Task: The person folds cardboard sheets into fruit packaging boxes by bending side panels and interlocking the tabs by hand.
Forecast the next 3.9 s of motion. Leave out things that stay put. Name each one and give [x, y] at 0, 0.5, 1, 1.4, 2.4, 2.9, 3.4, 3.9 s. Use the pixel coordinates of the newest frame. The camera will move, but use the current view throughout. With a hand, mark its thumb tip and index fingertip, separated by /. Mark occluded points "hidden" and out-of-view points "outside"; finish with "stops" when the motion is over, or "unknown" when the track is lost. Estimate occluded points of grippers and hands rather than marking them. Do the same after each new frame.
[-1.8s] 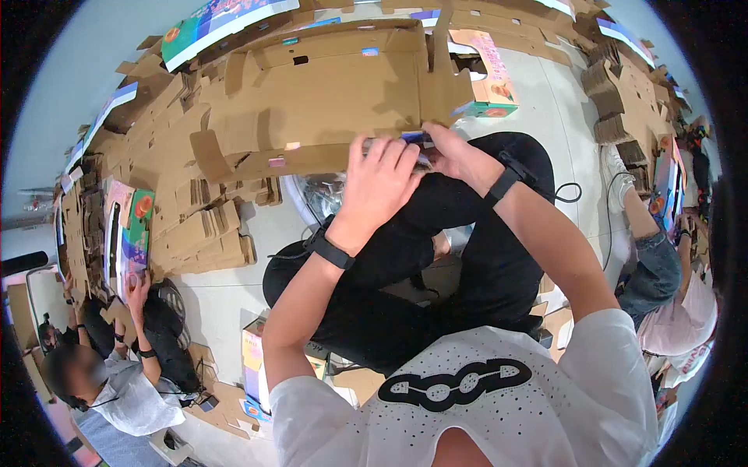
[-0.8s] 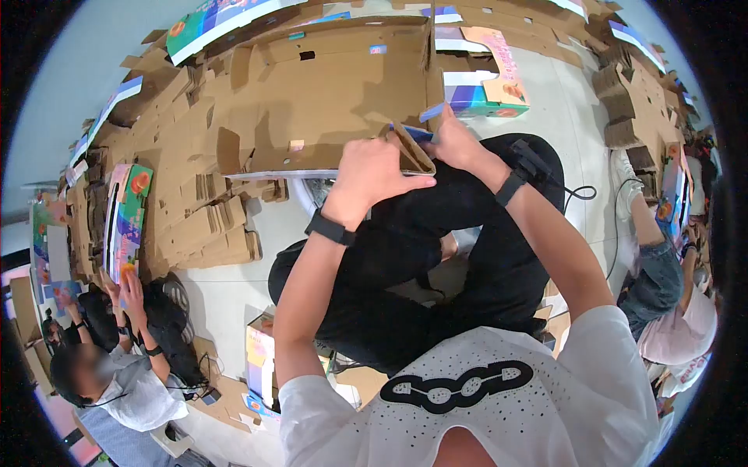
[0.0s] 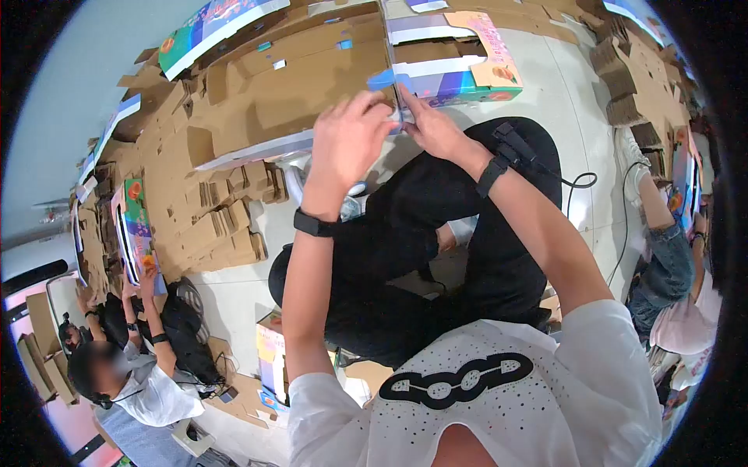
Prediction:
left hand: [395, 124]/[384, 114] [385, 106]/[361, 77] [351, 108]/[314, 71] [348, 104]/[316, 74] [333, 60]/[316, 43] [334, 63]/[323, 62] [338, 63]/[332, 49] [337, 62]/[324, 48]
right hand: [408, 131]/[406, 85] [383, 123]/[388, 55] [375, 112]/[369, 59] [374, 8]/outside [352, 23]/outside [346, 33]/[348, 16] [339, 28]/[346, 25] [325, 15]/[328, 18]

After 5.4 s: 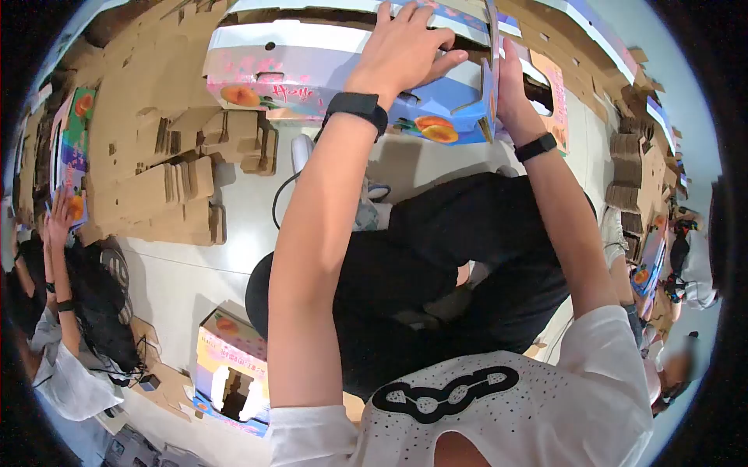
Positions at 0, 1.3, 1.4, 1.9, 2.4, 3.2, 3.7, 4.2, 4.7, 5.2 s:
printed cardboard fruit box: [348, 56] [345, 55] [344, 53] [345, 52] [344, 53] [355, 63] [389, 89] [387, 87] [386, 87] [414, 83]
left hand: [460, 50]/[443, 37] [455, 57]/[441, 51] [450, 55]/[439, 49] [434, 42]/[431, 24] [428, 40]/[432, 26] [228, 46]/[208, 60] [296, 26]/[249, 20] [320, 25]/[259, 10] [302, 6]/[271, 14] [322, 4]/[295, 14]
right hand: [506, 38]/[467, 38] [487, 9]/[457, 7] [473, 8]/outside [438, 5]/outside [417, 6]/outside [419, 15]/[431, 1] [476, 41]/[458, 49] [471, 30]/[467, 44] [466, 26]/[466, 42] [507, 19]/[511, 36]

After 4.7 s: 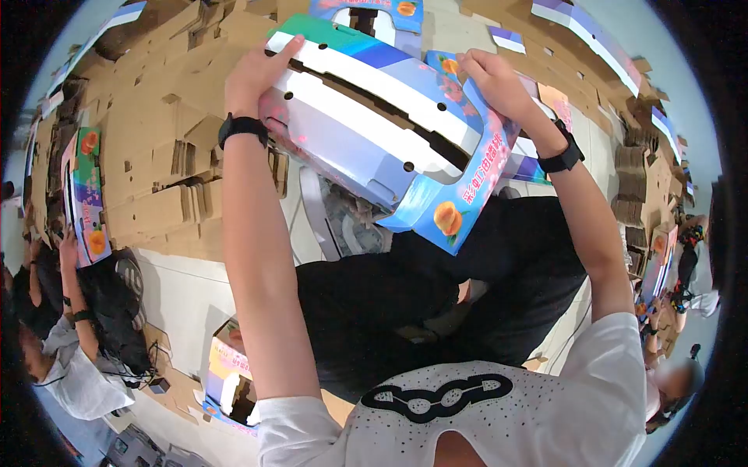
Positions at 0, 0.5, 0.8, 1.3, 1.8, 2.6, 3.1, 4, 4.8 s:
printed cardboard fruit box: [383, 120] [410, 117] [427, 105] [423, 113] [427, 114] [421, 111] [417, 112] [417, 125] [417, 116]
left hand: [301, 41]/[275, 45] [320, 39]/[296, 47] [326, 37]/[306, 57] [307, 79]/[282, 88] [307, 84]/[290, 100] [296, 41]/[304, 30] [302, 64]/[309, 46] [445, 138]/[424, 88] [290, 100]/[278, 103]
right hand: [459, 58]/[460, 73] [501, 47]/[507, 62] [499, 34]/[506, 49] [498, 42]/[496, 49] [531, 52]/[518, 52] [526, 41]/[513, 40] [481, 54]/[484, 43] [548, 106]/[540, 89] [535, 108]/[525, 95]

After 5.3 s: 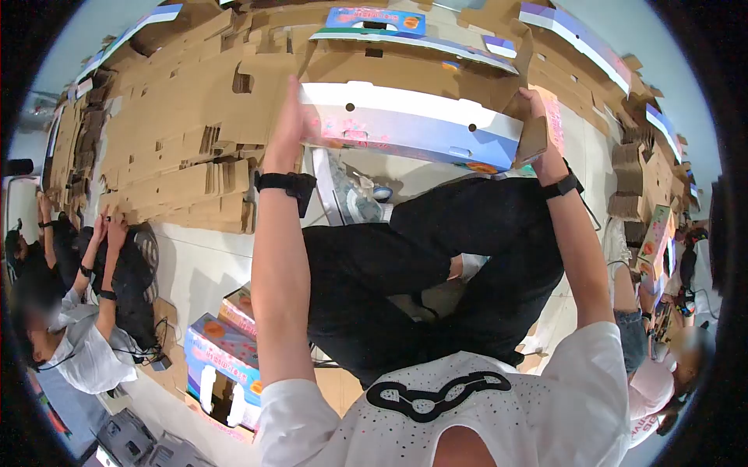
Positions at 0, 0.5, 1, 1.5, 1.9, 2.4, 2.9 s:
printed cardboard fruit box: [415, 100] [414, 100] [410, 96] [406, 87] stops
left hand: [291, 76]/[316, 89] [294, 78]/[321, 93] [293, 55]/[297, 59] [269, 39]/[298, 62] [409, 42]/[401, 8] [406, 59]/[400, 39] [432, 85]/[412, 48]
right hand: [524, 85]/[499, 83] [516, 100]/[505, 82] [523, 86]/[499, 75] [517, 88]/[494, 77] [514, 86]/[492, 78] [496, 77]/[507, 48] [495, 79]/[505, 51]

